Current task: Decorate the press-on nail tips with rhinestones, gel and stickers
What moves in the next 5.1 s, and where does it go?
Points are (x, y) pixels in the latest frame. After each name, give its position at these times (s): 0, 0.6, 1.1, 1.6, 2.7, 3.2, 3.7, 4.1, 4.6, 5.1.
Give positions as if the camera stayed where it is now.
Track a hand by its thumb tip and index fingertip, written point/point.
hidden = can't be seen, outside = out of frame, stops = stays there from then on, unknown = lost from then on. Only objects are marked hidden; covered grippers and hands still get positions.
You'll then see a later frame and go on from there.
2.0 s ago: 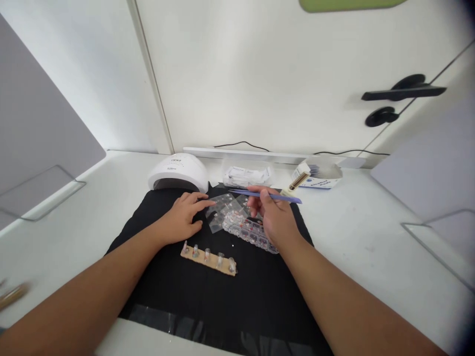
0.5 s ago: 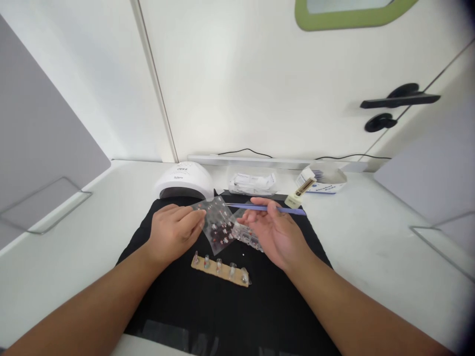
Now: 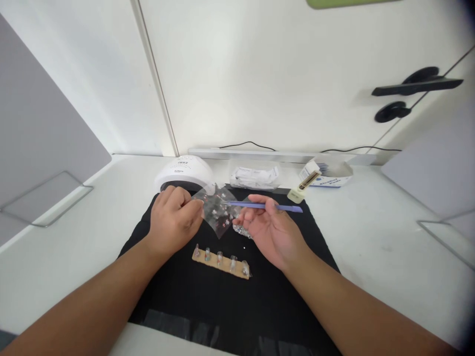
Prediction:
purple tweezers: (263, 207) (268, 205) (270, 207) (263, 214) (265, 218) (269, 233) (269, 242) stops
left hand: (198, 202)/(196, 211) (203, 214)/(213, 213) (205, 230)/(213, 203) (215, 224)/(214, 212) (216, 223)/(218, 206) (218, 228)/(219, 209) (218, 229)/(219, 209) (217, 227)/(221, 213) (216, 227)/(220, 214) (217, 228)/(221, 219)
right hand: (270, 196)/(253, 197) (275, 193)/(259, 196) (276, 196)/(258, 202) (269, 207)/(250, 209) (274, 213)/(255, 209) (272, 230)/(252, 223) (272, 242)/(246, 235) (273, 237)/(249, 230) (270, 242)/(247, 233) (270, 241)/(249, 234)

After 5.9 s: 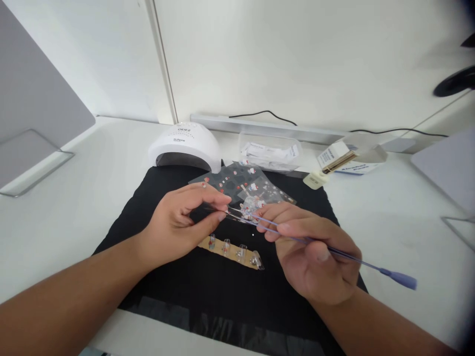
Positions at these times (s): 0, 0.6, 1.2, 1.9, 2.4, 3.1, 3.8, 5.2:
purple tweezers: (315, 246) (310, 241) (310, 239) (318, 236) (314, 232) (311, 230) (304, 222) (295, 210)
clear nail sticker sheet: (229, 190) (230, 190) (231, 189) (230, 193) (233, 201) (236, 207) (233, 203) (227, 194)
left hand: (222, 211)/(231, 205) (222, 208)/(230, 202) (223, 209)/(232, 205) (222, 211)/(231, 207) (223, 215)/(232, 212) (224, 216)/(232, 213) (225, 216)/(230, 206) (220, 218)/(225, 218)
right hand: (315, 245)/(282, 230) (310, 239)/(279, 227) (307, 234)/(278, 228) (321, 228)/(290, 224) (314, 225)/(283, 223) (307, 225)/(278, 222) (292, 213)/(271, 207) (286, 200)/(273, 207)

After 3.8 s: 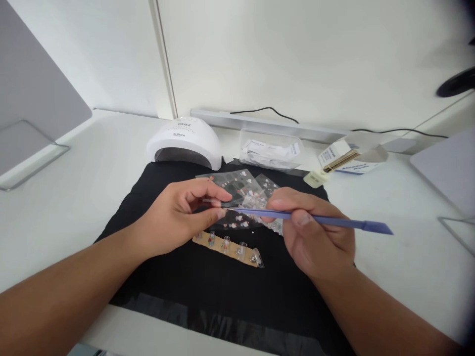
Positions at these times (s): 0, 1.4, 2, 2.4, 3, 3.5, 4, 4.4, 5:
purple tweezers: (308, 219) (298, 207) (298, 210) (297, 211) (297, 208) stops
clear nail sticker sheet: (235, 199) (228, 190) stops
left hand: (226, 213)/(231, 203) (220, 214)/(226, 215) (223, 217)/(222, 224) (223, 219)/(223, 226) (219, 211)/(220, 216) (217, 210)/(221, 213) (218, 210)/(221, 211) stops
right hand: (296, 210)/(275, 204) (289, 196)/(275, 204) (285, 200)/(271, 207) (284, 200)/(270, 208) (292, 196)/(275, 202) (295, 196)/(277, 198) (294, 194)/(277, 197) (294, 195)/(276, 198) (291, 193)/(278, 194)

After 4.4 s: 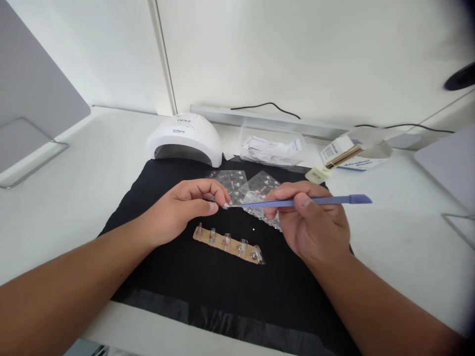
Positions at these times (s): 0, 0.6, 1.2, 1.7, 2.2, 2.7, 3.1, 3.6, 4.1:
purple tweezers: (300, 203) (300, 201) (279, 213) (278, 215) (293, 204) (303, 205) (398, 215) (364, 231) (350, 222)
left hand: (219, 208)/(222, 208) (218, 206)/(219, 206) (205, 186)/(205, 181) (198, 178)/(202, 170) (209, 227)/(222, 218) (227, 257)/(234, 230) (228, 260)/(236, 227) (247, 261)/(251, 238) (257, 266)/(256, 253)
right hand: (296, 191)/(278, 195) (294, 189)/(280, 191) (266, 199)/(255, 207) (262, 203)/(251, 210) (283, 191)/(274, 200) (292, 190)/(283, 196) (370, 185)/(344, 195) (352, 217)/(341, 224) (341, 206)/(333, 214)

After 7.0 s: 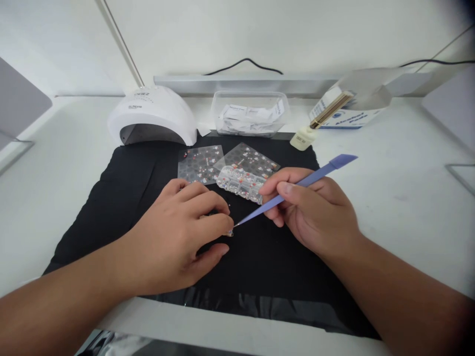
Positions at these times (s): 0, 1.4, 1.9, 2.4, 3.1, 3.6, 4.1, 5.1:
purple tweezers: (295, 189) (293, 189) (293, 190) (308, 179) (328, 170) (330, 167) (326, 162) (314, 164)
left hand: (223, 239)/(226, 234) (224, 240)/(228, 235) (224, 239)/(230, 236) (225, 235)/(233, 233) (220, 227)/(236, 233) (205, 210)/(225, 210) (177, 159)/(182, 151) (198, 187)/(197, 158)
right hand: (268, 184)/(264, 195) (267, 183)/(263, 194) (265, 181)/(261, 194) (281, 169)/(276, 182) (303, 158)/(293, 169) (312, 147)/(303, 162) (318, 140)/(301, 161) (314, 143)/(291, 159)

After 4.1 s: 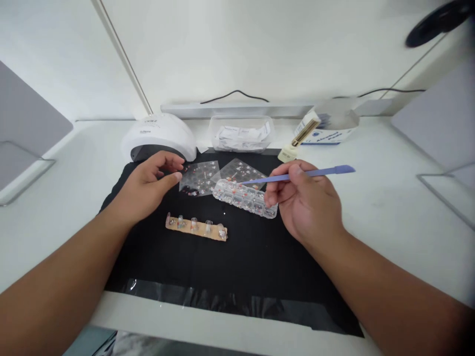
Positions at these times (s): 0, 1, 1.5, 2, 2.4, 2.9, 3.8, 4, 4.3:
purple tweezers: (295, 176) (288, 177) (293, 176) (304, 173) (306, 172) (312, 167) (289, 193) (290, 195) (296, 193)
clear nail sticker sheet: (200, 178) (200, 178) (196, 169) (193, 177) (196, 176) (192, 165) (203, 195) (209, 197) (221, 201)
left hand: (180, 173)/(184, 167) (197, 198)/(197, 172) (185, 175)/(189, 177) (176, 174)/(188, 171) (180, 175)/(191, 174) (179, 171)/(182, 171) (202, 206)/(210, 214) (208, 211)/(216, 221) (209, 228)/(212, 224)
right hand: (288, 159)/(278, 175) (285, 162)/(271, 173) (292, 160)/(276, 172) (303, 155)/(285, 168) (303, 154)/(286, 167) (310, 150)/(293, 163) (311, 173)/(283, 187) (304, 178)/(277, 191) (311, 177)/(283, 187)

